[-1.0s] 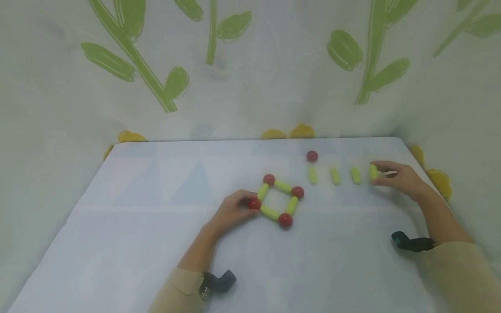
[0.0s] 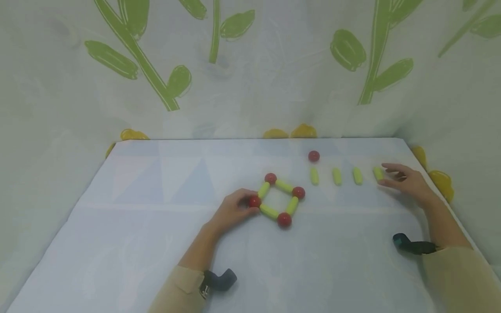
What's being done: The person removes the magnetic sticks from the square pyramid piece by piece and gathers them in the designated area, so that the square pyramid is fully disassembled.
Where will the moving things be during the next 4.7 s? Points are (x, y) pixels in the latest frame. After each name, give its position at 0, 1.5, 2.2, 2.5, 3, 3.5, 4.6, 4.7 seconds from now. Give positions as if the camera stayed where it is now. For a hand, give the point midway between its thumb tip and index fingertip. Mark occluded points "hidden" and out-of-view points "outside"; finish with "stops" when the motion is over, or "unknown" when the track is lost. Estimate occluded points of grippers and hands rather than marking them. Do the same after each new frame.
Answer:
red magnetic ball: (298, 193) (301, 202) (313, 192) (325, 176) (336, 156) stops
yellow-green magnetic stick: (284, 187) (287, 193) (290, 197) stops
red magnetic ball: (270, 178) (274, 184) stops
yellow-green magnetic stick: (292, 206) (292, 216) stops
red magnetic ball: (284, 220) (282, 229) stops
right hand: (381, 173) (296, 206) (308, 193) (322, 176) (335, 152) (332, 153) (323, 167) (317, 173)

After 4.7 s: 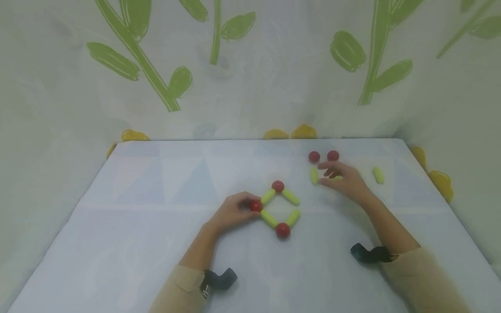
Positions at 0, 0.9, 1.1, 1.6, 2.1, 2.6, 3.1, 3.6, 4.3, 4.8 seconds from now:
yellow-green magnetic stick: (290, 197) (289, 195) (289, 194) (290, 194) (295, 193) (307, 200) (341, 202) (379, 203) (387, 203) (387, 203)
right hand: (317, 173) (285, 195) (286, 195) (287, 194) (288, 195) (301, 202) (336, 205) (375, 203) (390, 199) (361, 189)

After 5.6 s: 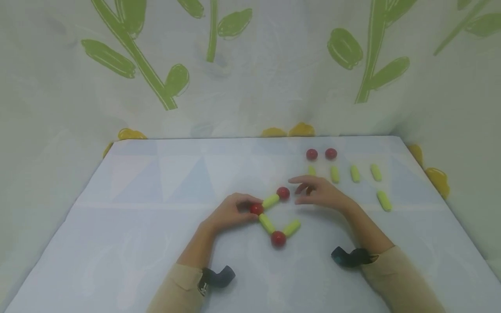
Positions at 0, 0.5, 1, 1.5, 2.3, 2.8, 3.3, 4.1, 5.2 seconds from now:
red magnetic ball: (283, 193) (284, 193) (288, 194) (296, 198) (310, 188) (336, 159) (352, 150) (351, 154) (352, 154)
right hand: (291, 192) (277, 196) (284, 196) (292, 199) (307, 189) (332, 160) (351, 147) (351, 152) (326, 171)

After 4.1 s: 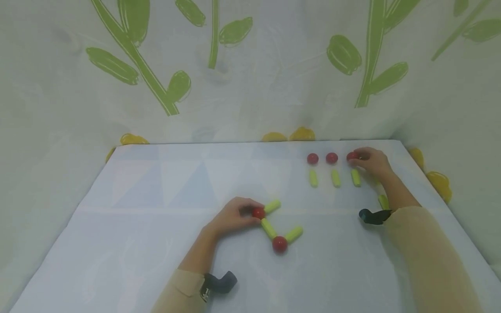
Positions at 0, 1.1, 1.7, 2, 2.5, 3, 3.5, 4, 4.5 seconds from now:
yellow-green magnetic stick: (272, 206) (273, 206) (277, 212) (275, 214) (286, 209) (300, 214) (328, 212) (357, 206) (364, 204)
right hand: (352, 156) (327, 175) (278, 214) (272, 215) (278, 212) (295, 217) (325, 214) (354, 208) (363, 207)

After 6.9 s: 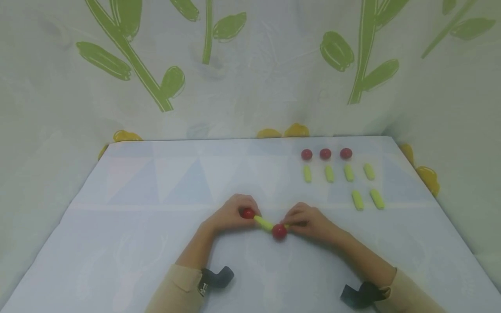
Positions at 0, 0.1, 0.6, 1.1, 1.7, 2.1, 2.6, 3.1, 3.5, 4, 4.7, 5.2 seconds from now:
yellow-green magnetic stick: (289, 226) (290, 223) (296, 213) (307, 210) (335, 198) stops
red magnetic ball: (279, 231) (279, 228) (279, 220) (280, 212) (280, 213) (280, 213) (280, 213) (280, 213) (280, 210) (279, 207) (291, 204) (290, 197)
yellow-green magnetic stick: (263, 223) (264, 222) (263, 215) (264, 210) stops
left hand: (259, 221) (258, 220) (257, 215) (257, 211) (257, 211) (257, 212) (257, 212) (257, 213) (256, 212) stops
right hand: (283, 228) (284, 224) (289, 217) (303, 210) (333, 199) (335, 201) (331, 196) (310, 194) (278, 209) (270, 208) (278, 208) (281, 200)

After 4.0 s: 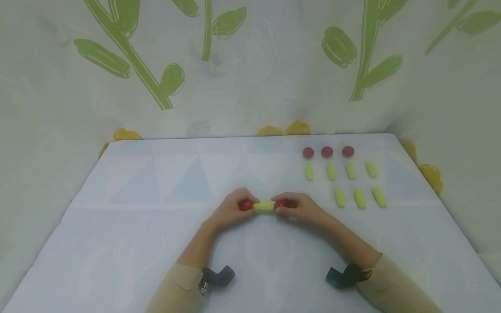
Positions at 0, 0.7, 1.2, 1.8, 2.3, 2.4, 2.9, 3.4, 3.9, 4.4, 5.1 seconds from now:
red magnetic ball: (280, 206) (292, 203) (291, 196) (313, 181) (351, 161) (356, 158) (369, 152) (364, 152) stops
right hand: (271, 207) (279, 206) (282, 198) (305, 179) (348, 160) (353, 156) (368, 149) stops

